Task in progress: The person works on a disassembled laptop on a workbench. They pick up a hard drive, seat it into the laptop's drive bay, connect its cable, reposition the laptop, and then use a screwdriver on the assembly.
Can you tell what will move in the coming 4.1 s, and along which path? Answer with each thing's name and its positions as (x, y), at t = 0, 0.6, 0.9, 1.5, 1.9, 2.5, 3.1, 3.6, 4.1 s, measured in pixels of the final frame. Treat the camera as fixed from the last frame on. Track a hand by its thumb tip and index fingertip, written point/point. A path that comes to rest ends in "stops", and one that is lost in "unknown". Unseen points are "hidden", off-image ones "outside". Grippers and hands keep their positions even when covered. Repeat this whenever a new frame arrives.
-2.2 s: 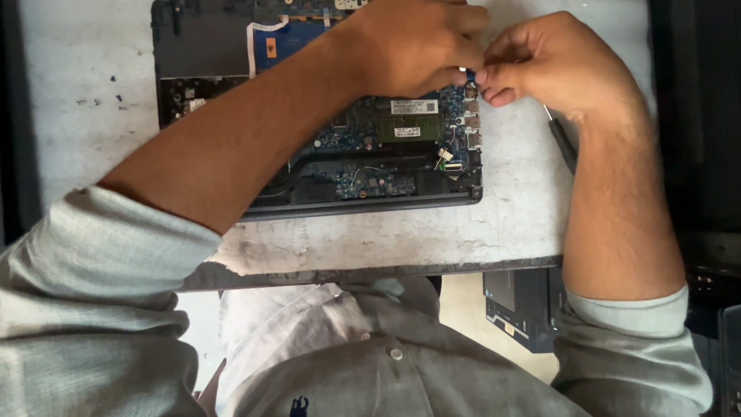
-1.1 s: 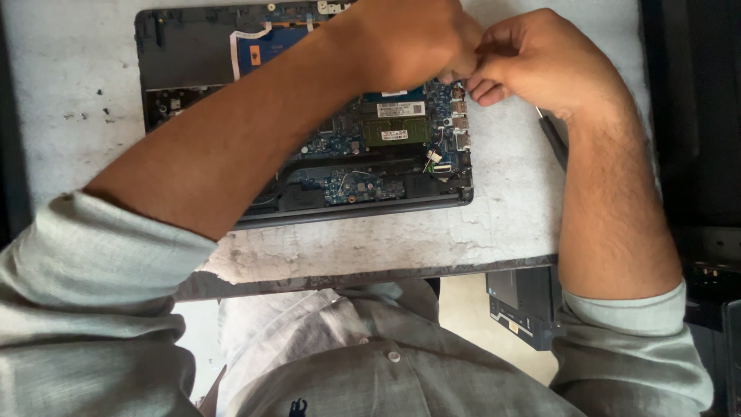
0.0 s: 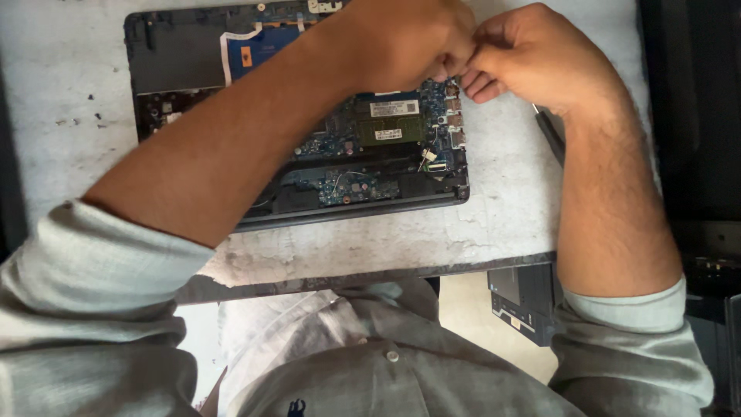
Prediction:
left hand: (441, 66)/(438, 66) (444, 76)/(442, 65) (443, 70)/(446, 67) (441, 68)/(449, 61) (442, 69)/(441, 66) (438, 68)/(447, 62) (438, 75)/(438, 56) (440, 68)/(455, 63) (440, 62)/(447, 51)

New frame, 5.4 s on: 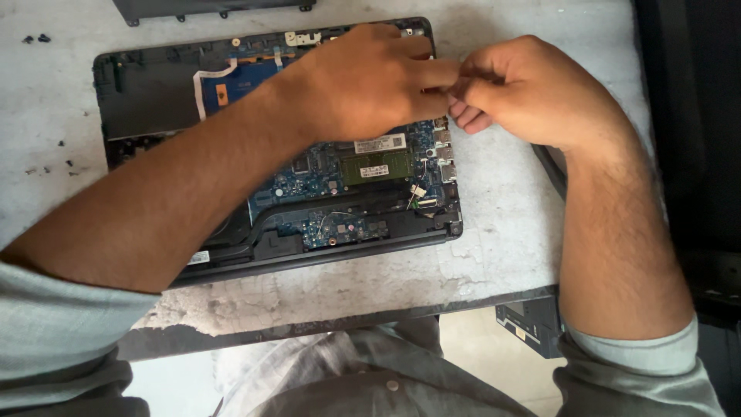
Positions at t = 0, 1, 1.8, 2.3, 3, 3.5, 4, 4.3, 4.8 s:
right hand: (467, 88)/(454, 98) (459, 96)/(452, 100) (451, 109)/(448, 102) (447, 105)/(448, 101) (459, 104)/(451, 101) (450, 108)/(447, 103) (450, 105)/(448, 103) (461, 101)/(449, 100) (463, 102)/(449, 97)

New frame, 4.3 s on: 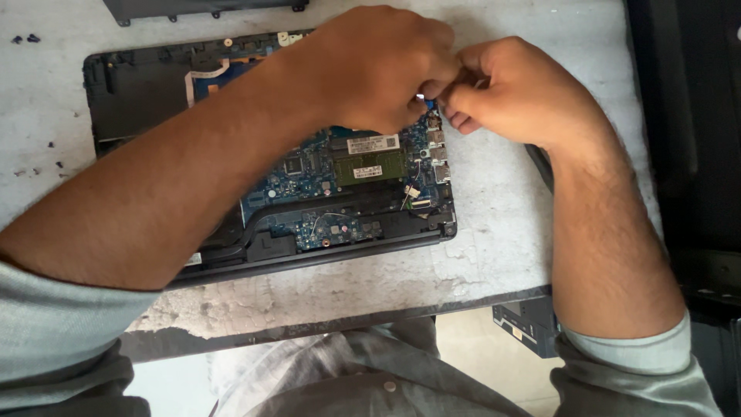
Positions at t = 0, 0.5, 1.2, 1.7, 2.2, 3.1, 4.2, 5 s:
short white ribbon cable with blue tab: (424, 98) (432, 104) hidden hidden hidden (431, 90) (413, 88) (401, 92)
left hand: (410, 109)/(416, 96) (421, 100)/(426, 99) (415, 102)/(435, 102) (409, 105)/(425, 103) (405, 104)/(422, 97) (422, 111)/(428, 70) (88, 179)/(46, 133) (64, 87)/(86, 116)
right hand: (454, 98)/(442, 98) (456, 99)/(443, 95) (457, 99)/(447, 101) (454, 98)/(446, 101) (455, 97)/(444, 100) (441, 104)/(441, 102) (439, 100)/(437, 94) (387, 44)/(401, 9)

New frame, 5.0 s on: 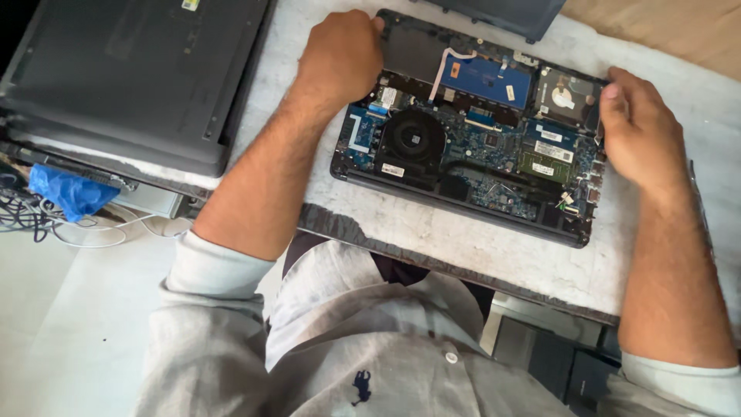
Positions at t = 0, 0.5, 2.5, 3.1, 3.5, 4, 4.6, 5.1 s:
right hand: (608, 89)/(617, 72) (619, 68)/(618, 70) (612, 66)/(633, 42) (594, 63)/(601, 51) (585, 53)/(589, 38) (573, 61)/(597, 24) stops

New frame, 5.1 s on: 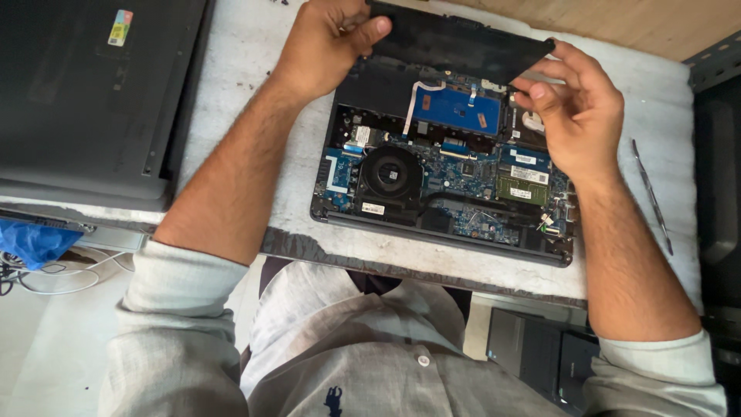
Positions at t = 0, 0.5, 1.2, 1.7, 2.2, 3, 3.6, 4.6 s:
flat black laptop battery: (449, 45) (451, 51) (454, 66) (433, 95) (427, 99) stops
left hand: (390, 22)/(362, 40) (392, 32)/(369, 45) (390, 52)/(387, 46) (378, 118)/(367, 60) (367, 136)/(358, 55) (367, 133)/(361, 73) (361, 134)/(359, 67) (367, 125)/(390, 67)
right hand: (536, 86)/(553, 48) (540, 88)/(558, 52) (541, 90)/(541, 67) (513, 137)/(513, 113) (498, 157)/(503, 139) (497, 154)/(498, 135) (491, 157)/(493, 133) (467, 161)/(465, 143)

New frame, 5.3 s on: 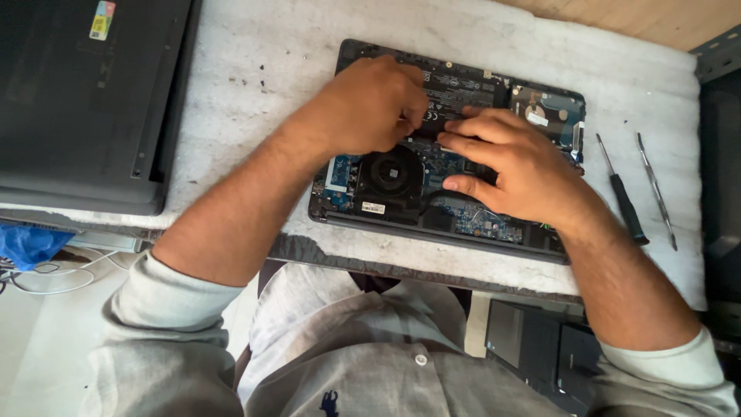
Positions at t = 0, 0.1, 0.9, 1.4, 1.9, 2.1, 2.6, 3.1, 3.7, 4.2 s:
left hand: (402, 126)/(405, 127) (401, 127)/(403, 131) (359, 100)/(371, 64) (363, 99)/(373, 59) (367, 112)/(384, 58) (367, 112)/(384, 60) (333, 20)/(328, 2) (258, 16)/(256, 13) (279, 30)/(275, 31) (279, 43)/(294, 34)
right hand: (447, 189)/(442, 143) (447, 192)/(442, 145) (496, 146)/(498, 133) (498, 141)/(501, 109) (491, 148)/(488, 97) (490, 147)/(489, 97) (492, 146)/(489, 96) (496, 143)/(494, 100) (538, 102)/(549, 75) (545, 101)/(556, 74)

